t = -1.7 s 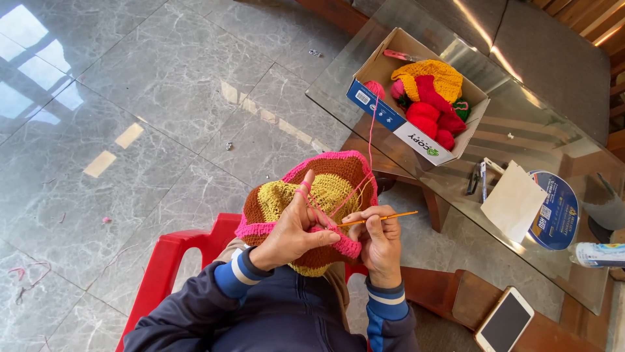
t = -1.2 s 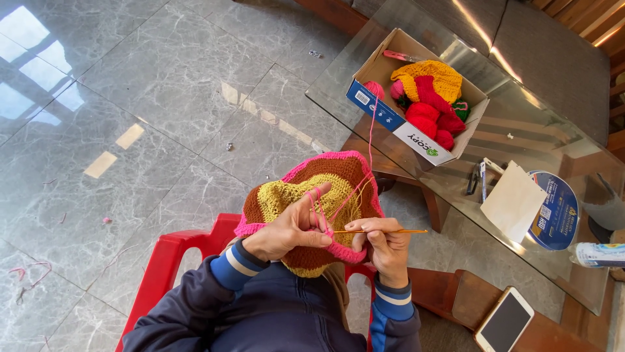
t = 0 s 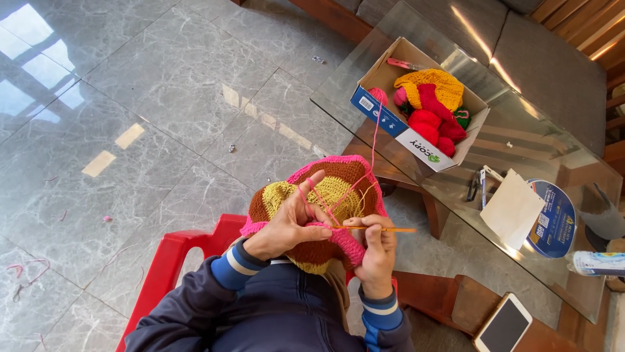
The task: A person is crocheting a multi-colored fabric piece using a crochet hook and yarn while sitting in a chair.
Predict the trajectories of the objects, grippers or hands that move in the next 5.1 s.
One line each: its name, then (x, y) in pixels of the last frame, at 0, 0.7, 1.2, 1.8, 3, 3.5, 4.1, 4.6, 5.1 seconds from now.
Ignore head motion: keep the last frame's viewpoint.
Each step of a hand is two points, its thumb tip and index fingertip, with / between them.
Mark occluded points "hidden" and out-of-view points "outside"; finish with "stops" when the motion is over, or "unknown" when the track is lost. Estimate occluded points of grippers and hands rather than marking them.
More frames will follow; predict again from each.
orange crochet hook: (375, 229) (352, 248) (372, 223) (350, 251) (368, 225) (367, 228) (385, 234) (393, 231) (392, 236)
left hand: (330, 233)/(324, 172) (332, 233)/(318, 176) (331, 236)/(325, 182) (333, 231)/(323, 185) (321, 219)/(330, 181) (315, 232)/(333, 222) (315, 230)/(290, 242) (342, 245)/(331, 175) (338, 239)/(340, 190)
right hand: (375, 228)/(365, 223) (337, 227)/(336, 218) (379, 218)/(368, 221) (337, 235)/(338, 232) (368, 221)/(358, 222) (369, 223)/(359, 224) (389, 227)/(380, 231) (391, 227)/(380, 229) (387, 233)/(376, 234)

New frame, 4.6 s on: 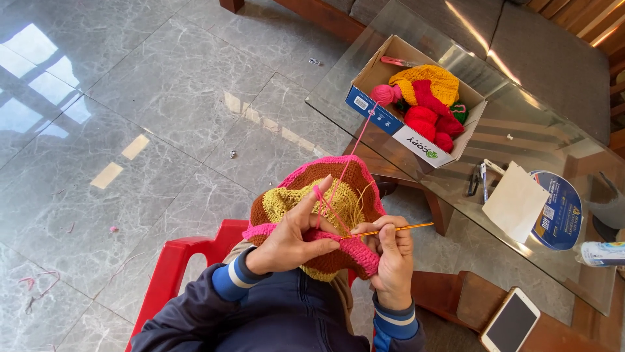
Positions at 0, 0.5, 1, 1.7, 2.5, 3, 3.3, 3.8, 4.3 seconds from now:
orange crochet hook: (390, 230) (388, 236) (357, 267) (385, 242) (373, 263) (372, 238) (383, 243) (381, 250) (361, 258)
yellow, brown and pink crocheted piece: (316, 215) (315, 215) (319, 210) (320, 212) (319, 211) (317, 210) (329, 217) (322, 213) (318, 211)
left hand: (338, 246)/(324, 178) (334, 241)/(335, 192) (330, 231)/(325, 189) (334, 232)/(329, 183) (333, 234)/(335, 192) (343, 240)/(344, 200) (311, 202)/(299, 208) (346, 243)/(315, 171) (343, 241)/(327, 178)
right hand: (387, 227)/(376, 229) (382, 232)/(373, 234) (343, 247)/(341, 243) (382, 240)/(374, 235) (363, 253)/(360, 241) (364, 232)/(355, 231) (385, 239)/(374, 240) (378, 245)/(369, 237) (348, 248)/(349, 240)

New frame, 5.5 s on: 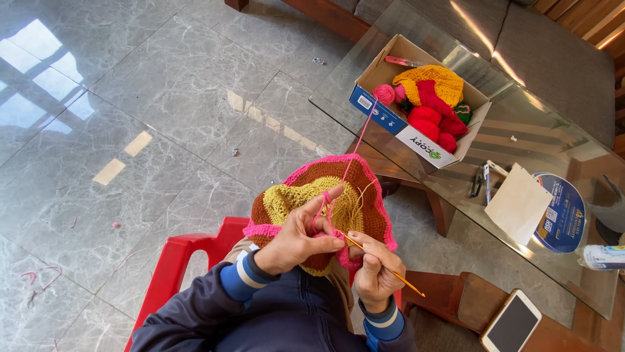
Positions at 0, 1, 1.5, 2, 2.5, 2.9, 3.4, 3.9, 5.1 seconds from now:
orange crochet hook: (383, 265) (377, 252) (368, 240) (379, 229) (381, 234) (380, 240) (381, 239) (367, 252) (375, 234)
left hand: (343, 243)/(341, 186) (340, 233)/(332, 186) (331, 231)/(316, 178) (331, 228)/(320, 185) (332, 230)/(334, 220) (331, 229)/(334, 221) (331, 230)/(333, 220) (330, 227)/(331, 217) (304, 193)/(307, 176)
right hand: (373, 255)/(368, 246) (367, 245)/(361, 236) (363, 236)/(354, 227) (383, 227)/(369, 229) (382, 232)/(370, 232) (376, 235)/(369, 237) (377, 237)/(368, 235) (357, 247)/(352, 237) (370, 231)/(359, 226)

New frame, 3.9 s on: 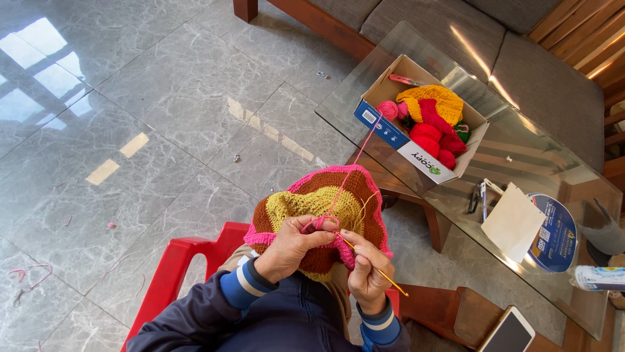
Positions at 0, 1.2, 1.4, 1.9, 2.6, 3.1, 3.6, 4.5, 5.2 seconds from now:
orange crochet hook: (371, 263) (378, 246) (383, 282) (367, 261) (379, 266) (389, 268) (367, 252) (393, 255) (384, 240)
yellow, brown and pink crocheted piece: (318, 221) (324, 222) (335, 233) (316, 220) stops
left hand: (333, 237)/(335, 227) (311, 202)/(314, 185) (324, 247)/(300, 250) (353, 240)/(337, 188) (344, 240)/(343, 201) (331, 243)/(339, 228) (350, 244)/(351, 219) (353, 257)/(334, 188) (340, 249)/(347, 212)
right hand: (361, 258)/(357, 248) (373, 242)/(363, 237) (392, 280)/(371, 286) (360, 252)/(357, 241) (371, 256)/(367, 245) (384, 263)/(376, 255) (361, 246)/(353, 237) (378, 249)/(373, 243) (387, 236)/(375, 239)

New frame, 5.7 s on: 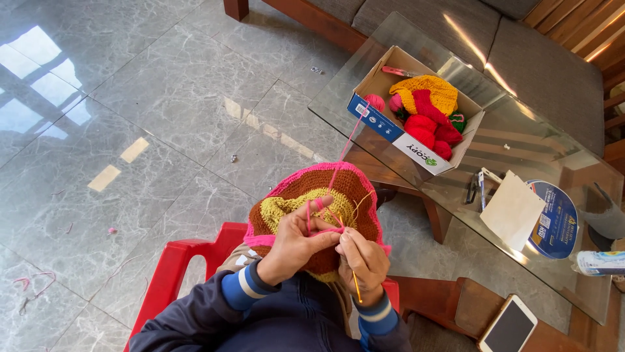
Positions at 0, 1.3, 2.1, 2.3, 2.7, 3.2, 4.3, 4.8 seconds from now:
orange crochet hook: (351, 262) (386, 251) (394, 267) (389, 260) (363, 270) (388, 271) (383, 267) (388, 271)
left hand: (338, 235)/(333, 198) (339, 246)/(333, 178) (326, 222)/(321, 173) (319, 225)/(308, 242) (354, 251)/(339, 195) (337, 247)/(348, 219) (339, 243)/(329, 178) (328, 255)/(350, 212)
right hand: (342, 244)/(344, 239) (386, 248)/(374, 248) (388, 262)/(377, 256) (386, 256)/(373, 252) (353, 254)/(357, 244) (380, 266)/(373, 257) (372, 260)/(367, 247) (381, 267)/(373, 260)

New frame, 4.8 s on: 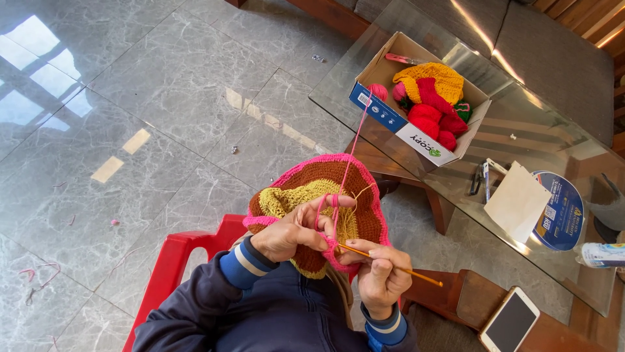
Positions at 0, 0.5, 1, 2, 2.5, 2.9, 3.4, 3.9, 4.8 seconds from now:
orange crochet hook: (390, 264) (390, 258) (394, 252) (371, 238) (387, 244) (398, 237) (389, 243) (382, 234) (381, 255)
left hand: (329, 248)/(352, 204) (326, 243)/(347, 209) (343, 248)/(347, 194) (353, 239)/(336, 173) (288, 219)/(325, 207) (350, 243)/(331, 168) (341, 237)/(336, 181) (341, 238)/(339, 184) (339, 228)/(332, 193)
right hand: (383, 260)/(374, 252) (385, 254)/(376, 250) (387, 250)/(373, 243) (368, 232)/(360, 230) (386, 237)/(377, 246) (391, 233)/(381, 232) (374, 235)/(368, 229) (385, 233)/(374, 226) (368, 246)/(365, 234)

